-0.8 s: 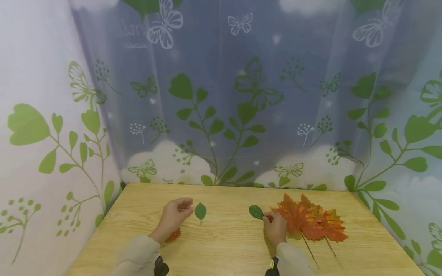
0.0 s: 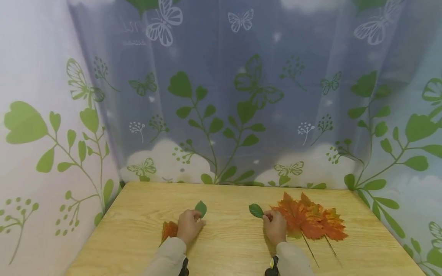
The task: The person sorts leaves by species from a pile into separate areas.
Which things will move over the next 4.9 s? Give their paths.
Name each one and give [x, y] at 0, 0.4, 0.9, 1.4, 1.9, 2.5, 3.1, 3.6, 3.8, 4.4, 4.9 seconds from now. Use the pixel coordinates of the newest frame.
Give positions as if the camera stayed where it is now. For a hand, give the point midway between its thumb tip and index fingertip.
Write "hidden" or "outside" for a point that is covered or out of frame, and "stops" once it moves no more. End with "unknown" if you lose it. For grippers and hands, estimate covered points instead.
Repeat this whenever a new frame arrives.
small green leaf: [201, 209] [203, 209] [204, 210] [202, 204] [210, 195] [216, 194] [229, 227] [231, 244] [230, 244] [227, 241] [227, 241]
left hand: [205, 214] [203, 214] [202, 214] [201, 210] [207, 201] [214, 202] [223, 235] [225, 250] stops

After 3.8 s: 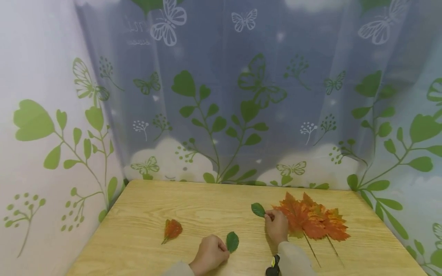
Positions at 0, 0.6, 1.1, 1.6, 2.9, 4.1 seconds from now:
small green leaf: [258, 209] [258, 210] [258, 209] [253, 196] [238, 236] hidden
right hand: [263, 210] [264, 210] [264, 209] [255, 200] [238, 244] unknown

